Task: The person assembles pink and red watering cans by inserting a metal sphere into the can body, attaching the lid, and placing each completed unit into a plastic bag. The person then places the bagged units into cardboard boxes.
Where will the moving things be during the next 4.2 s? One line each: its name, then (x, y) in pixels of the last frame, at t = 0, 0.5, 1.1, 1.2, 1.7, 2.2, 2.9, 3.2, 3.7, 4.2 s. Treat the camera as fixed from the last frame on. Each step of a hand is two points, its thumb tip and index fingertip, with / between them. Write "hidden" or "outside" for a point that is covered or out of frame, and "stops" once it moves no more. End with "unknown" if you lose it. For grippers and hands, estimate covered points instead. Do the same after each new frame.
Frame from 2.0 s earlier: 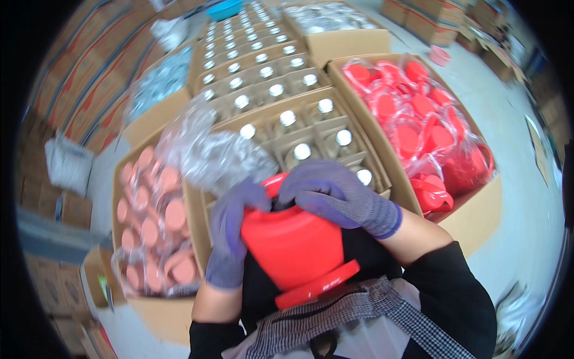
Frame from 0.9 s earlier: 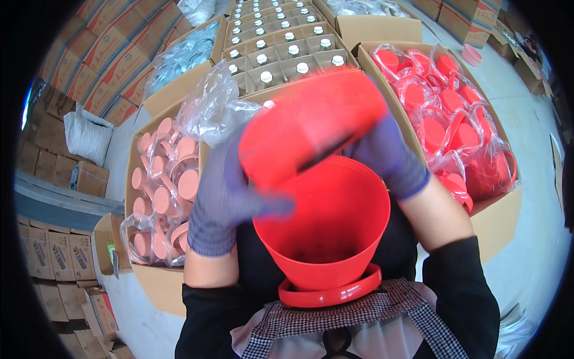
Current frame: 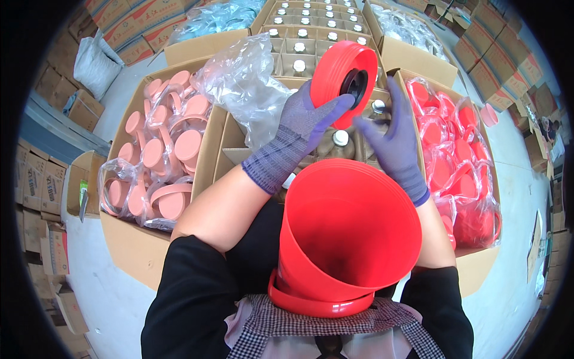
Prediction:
red plastic thermos body with handle: (343, 238) (343, 238) (343, 238) (343, 238) (343, 238) (343, 238) (339, 246) (334, 253) (322, 268) (316, 267)
red base cap with black center plug: (345, 83) (361, 92) (375, 137) (364, 151) (352, 147) (375, 154) (374, 153) (373, 152) (372, 151) (344, 112)
shiny silver thermos liner: (295, 100) (295, 100) (295, 100) (295, 100) (299, 106) (311, 41) (377, 108) (353, 197) (340, 206) (329, 206)
clear plastic bag: (244, 88) (244, 88) (251, 97) (238, 100) (247, 85) stops
left hand: (358, 106)/(344, 88) (368, 130)/(356, 97) (295, 129)/(291, 121) (259, 124)/(252, 122) (307, 101)/(302, 96) (324, 11)/outside (356, 222)/(309, 93) (351, 231)/(347, 135) (319, 220)/(358, 172) (308, 112)/(315, 95)
right hand: (365, 111)/(368, 85) (362, 114)/(366, 90) (379, 146)/(386, 131) (371, 164)/(378, 147) (345, 159)/(352, 139) (325, 141)/(317, 124) (429, 153)/(407, 108) (409, 226)/(384, 162) (379, 162)/(381, 134) (343, 127)/(345, 106)

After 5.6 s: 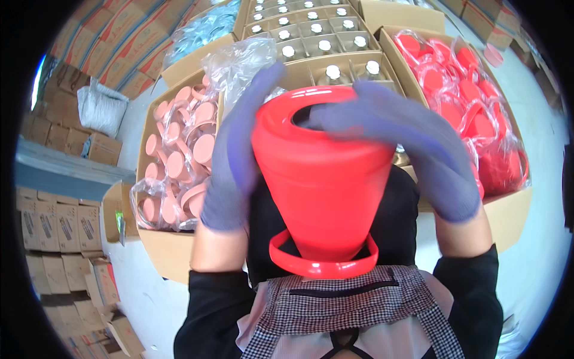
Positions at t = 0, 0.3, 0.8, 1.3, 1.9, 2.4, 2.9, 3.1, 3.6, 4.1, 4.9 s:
red plastic thermos body with handle: (325, 206) (336, 212) (333, 218) (346, 216) (339, 217) (362, 220) (375, 222) (380, 222) (348, 226) (345, 229) (350, 250)
red base cap with black center plug: (318, 126) (340, 126) (353, 145) (371, 143) (386, 152) (421, 166) (433, 187) (437, 184) (395, 179) (393, 177) (357, 168)
clear plastic bag: (239, 70) (239, 70) (239, 70) (239, 70) (239, 70) (239, 70) (239, 70) (239, 70) (239, 70) (253, 111) (247, 198)
left hand: (270, 110)/(262, 73) (260, 111)/(271, 81) (288, 122)/(300, 87) (301, 199)/(314, 130) (273, 152)/(286, 118) (345, 202)/(366, 163) (374, 192)/(381, 173) (386, 194)/(388, 177) (310, 94)/(281, 68) (275, 165)/(273, 155) (219, 256)/(235, 246)
right hand: (396, 116)/(370, 78) (392, 99)/(350, 83) (372, 190)/(324, 161) (432, 131)/(368, 135) (368, 168)/(346, 148) (341, 227)/(385, 212) (405, 245)/(369, 249) (387, 221)/(362, 237) (320, 231)/(305, 193) (304, 60)/(316, 66) (421, 230)/(412, 215)

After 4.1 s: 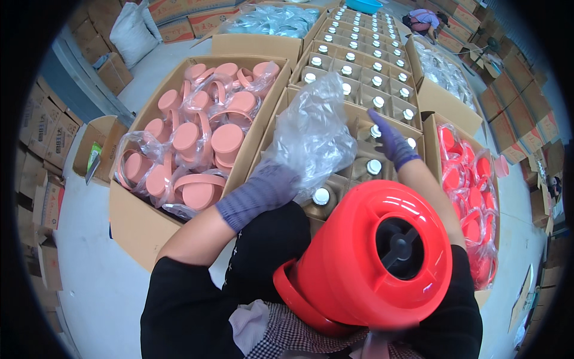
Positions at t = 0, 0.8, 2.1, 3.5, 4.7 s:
red plastic thermos body with handle: (334, 278) (333, 299) (338, 300) (359, 305) (339, 293)
red base cap with black center plug: (395, 250) (374, 232) hidden hidden hidden
clear plastic bag: (309, 135) (438, 300) outside outside outside
left hand: (293, 192)/(294, 182) (289, 303)/(306, 295) outside/(330, 331) outside/(361, 323) (356, 347)/(379, 303)
right hand: (369, 112)/(368, 119) (439, 306)/(439, 295) outside outside outside/(467, 322)

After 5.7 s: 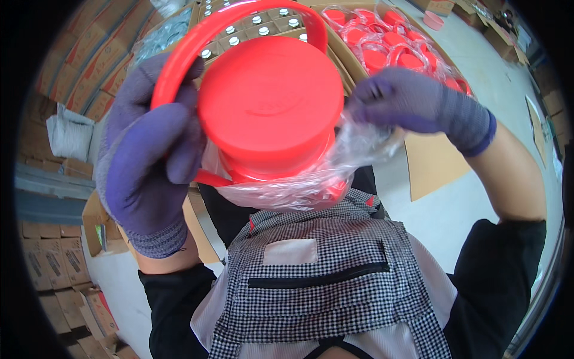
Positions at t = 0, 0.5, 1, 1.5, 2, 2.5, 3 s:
red plastic thermos body with handle: (274, 169) (399, 53) (434, 68) (449, 84) (434, 103) (433, 116) (428, 122)
clear plastic bag: (318, 175) (398, 80) (449, 75) (475, 92) (439, 110) (438, 127) (437, 124)
red cup-shaped thermos lid: (271, 101) (419, 30) (472, 20) (485, 31) (478, 78) (450, 99) (431, 109)

